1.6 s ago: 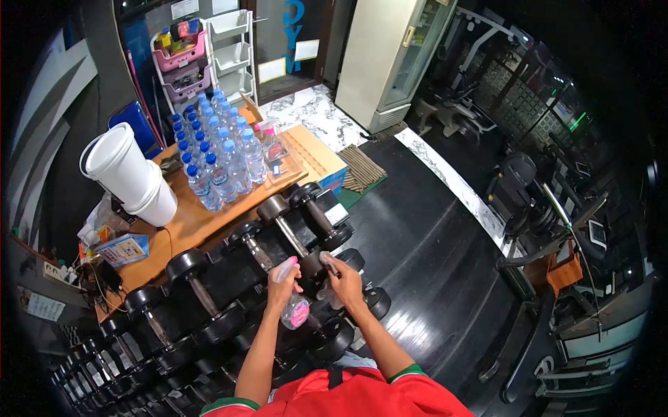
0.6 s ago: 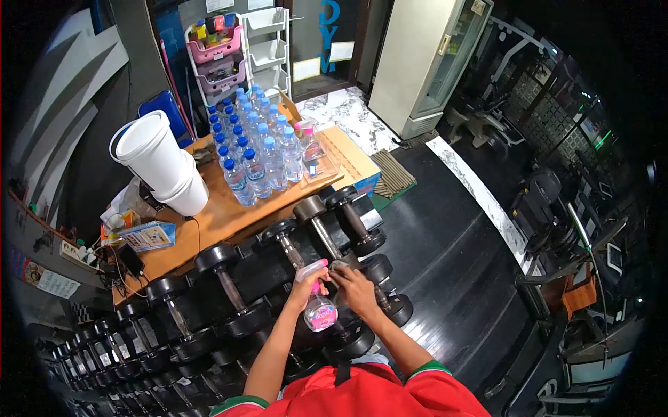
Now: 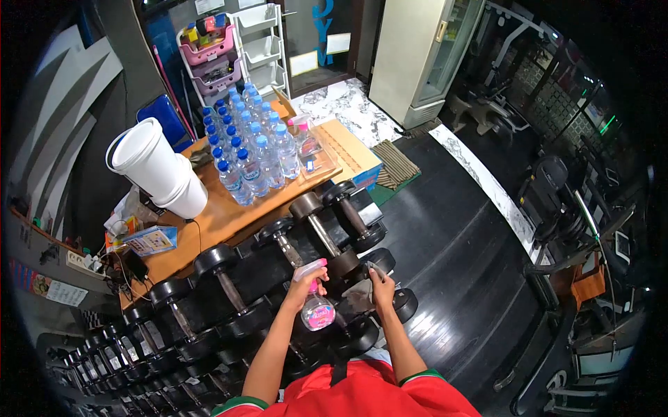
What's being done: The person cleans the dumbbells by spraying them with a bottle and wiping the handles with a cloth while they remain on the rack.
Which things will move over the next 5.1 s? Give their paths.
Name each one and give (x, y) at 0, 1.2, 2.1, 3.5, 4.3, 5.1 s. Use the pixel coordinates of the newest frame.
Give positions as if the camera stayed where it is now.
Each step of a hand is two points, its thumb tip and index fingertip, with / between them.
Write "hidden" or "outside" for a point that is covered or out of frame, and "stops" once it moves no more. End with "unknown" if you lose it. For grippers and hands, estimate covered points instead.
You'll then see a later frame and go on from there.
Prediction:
clear spray bottle with pink trigger and label: (316, 305) (318, 305) (320, 301) (306, 291) (303, 292) (337, 322)
gray cleaning cloth: (359, 294) (338, 293) (362, 248) (358, 253) (349, 260) (406, 293)
left hand: (324, 269)/(325, 272) (331, 272)/(330, 274) (323, 266)/(326, 269) (312, 260)/(314, 264) (309, 258)/(312, 263) (337, 286)/(338, 289)
right hand: (370, 270)/(373, 266) (346, 278)/(339, 277) (360, 232)/(357, 225) (320, 258)/(321, 255) (324, 259)/(325, 256) (400, 272)/(394, 269)

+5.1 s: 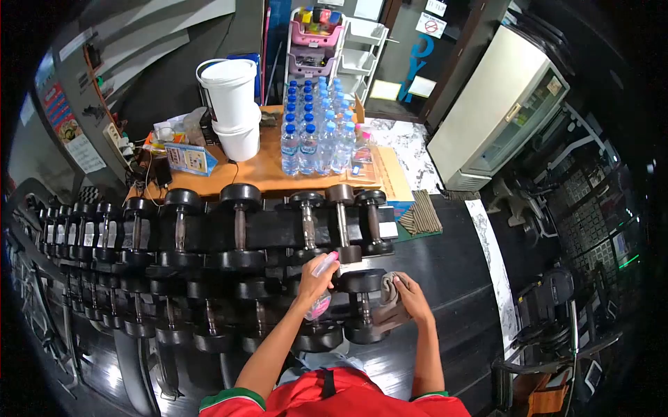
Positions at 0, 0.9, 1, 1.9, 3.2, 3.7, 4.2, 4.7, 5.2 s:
clear spray bottle with pink trigger and label: (320, 295) (326, 284) (324, 279) (320, 263) (320, 262) (320, 263) (321, 265) (335, 250) (328, 257)
gray cleaning cloth: (390, 302) (384, 283) (380, 278) (349, 228) (357, 246) (346, 239) (345, 240) (370, 241) (361, 221)
left hand: (338, 263)/(336, 268) (343, 240)/(340, 243) (342, 236)/(338, 239) (332, 227)/(333, 230) (329, 227)/(332, 228) (328, 226)/(331, 228) (329, 227)/(331, 229) (339, 207)/(338, 212) (332, 216)/(333, 222)
right hand: (394, 280)/(389, 278) (397, 266)/(392, 259) (393, 263)/(388, 255) (347, 215)/(338, 205) (352, 236)/(358, 235) (343, 228)/(338, 222) (343, 240)/(342, 236) (372, 229)/(366, 230) (356, 213)/(351, 204)

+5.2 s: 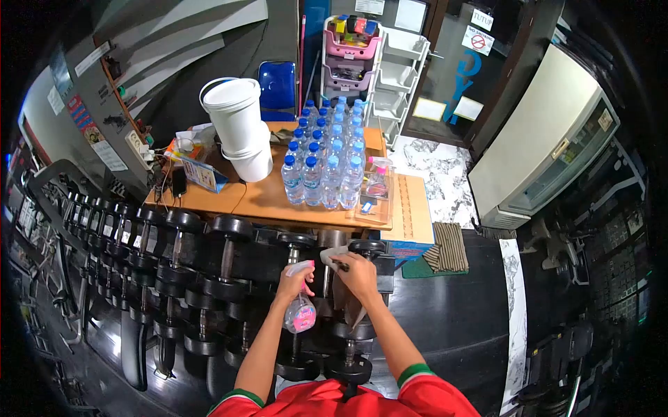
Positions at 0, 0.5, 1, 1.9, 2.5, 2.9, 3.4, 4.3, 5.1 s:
clear spray bottle with pink trigger and label: (300, 308) (298, 311) (298, 311) (295, 309) (294, 308) (295, 307) (298, 301) (295, 313) (319, 325)
gray cleaning cloth: (342, 277) (340, 274) (341, 276) (338, 283) (329, 254) (333, 247) (321, 239) (322, 236) (387, 301)
left hand: (311, 267)/(314, 272) (309, 272)/(312, 278) (307, 272)/(311, 277) (303, 275)/(310, 275) (303, 274)/(310, 274) (300, 271)/(307, 272) (302, 262)/(306, 269) (303, 277)/(310, 276) (316, 282)/(322, 280)
right hand: (339, 269)/(335, 257) (339, 262)/(341, 253) (341, 258)/(348, 255) (315, 257)/(318, 251) (334, 244)/(339, 231) (330, 249)/(333, 238) (320, 249)/(318, 236) (325, 245)/(319, 240) (405, 274)/(399, 271)

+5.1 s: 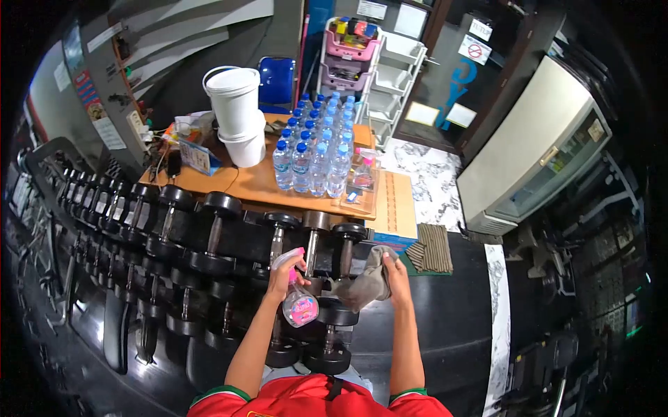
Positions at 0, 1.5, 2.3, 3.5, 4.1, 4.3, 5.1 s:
clear spray bottle with pink trigger and label: (299, 299) (322, 250) (323, 251) (316, 326) (299, 311) stops
gray cleaning cloth: (366, 281) (313, 213) (324, 210) (378, 307) (355, 295) (358, 300) (351, 302)
left hand: (298, 255)/(304, 256) (306, 224)/(315, 231) (303, 227)/(314, 231) (338, 293)/(333, 299) (323, 282)/(324, 285) (319, 281)/(321, 286) (323, 287)/(322, 290)
right hand: (384, 255)/(378, 253) (315, 214)/(308, 211) (330, 211)/(320, 206) (380, 297)/(378, 292) (355, 293)/(362, 285) (363, 291)/(365, 288) (363, 287)/(360, 287)

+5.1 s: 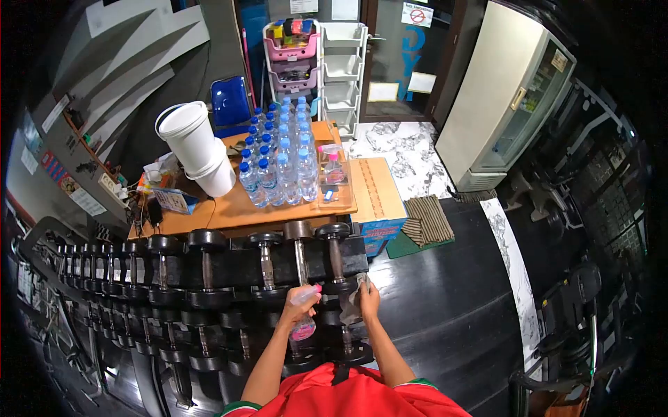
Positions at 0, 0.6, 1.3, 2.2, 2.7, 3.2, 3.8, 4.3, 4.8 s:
gray cleaning cloth: (355, 299) (336, 285) (330, 287) (354, 323) (334, 306) (329, 307) (330, 305) (335, 305) (329, 305)
left hand: (319, 294)/(319, 297) (308, 290)/(313, 298) stops
right hand: (361, 282)/(359, 282) (337, 289)/(335, 280) (329, 288)/(334, 282) (354, 314)/(360, 309) (345, 298)/(342, 297) (344, 296)/(341, 293) (340, 296)/(346, 298) (357, 295)/(362, 296) (347, 293)/(349, 292)

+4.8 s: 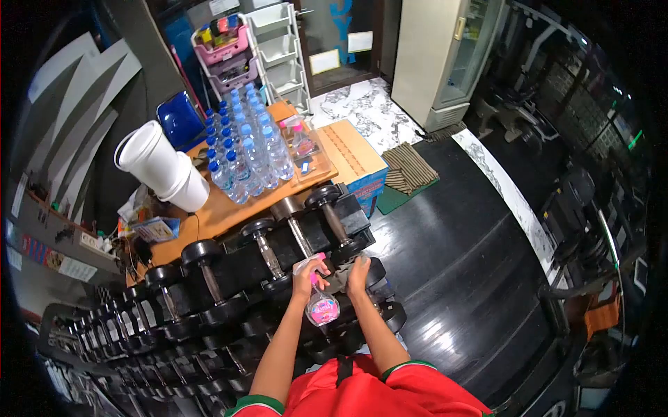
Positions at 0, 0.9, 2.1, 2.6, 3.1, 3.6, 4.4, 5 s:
clear spray bottle with pink trigger and label: (320, 302) (332, 283) (328, 281) (327, 282) stops
gray cleaning cloth: (343, 274) (352, 237) (361, 229) (350, 240) (342, 214) (338, 227) (325, 211) (323, 222)
left hand: (315, 258)/(324, 265) (332, 250)/(334, 254) (323, 251)/(328, 255) (317, 250)/(324, 256) (321, 250)/(328, 253) (325, 249)/(331, 249) (322, 248)/(330, 253) (319, 247)/(329, 253)
right hand: (356, 255)/(359, 254) (353, 235)/(362, 234) (331, 247)/(331, 247) (341, 241)/(344, 239) (338, 225)/(336, 222) (347, 236)/(333, 236) (331, 213)/(318, 205) (327, 224)/(320, 221)

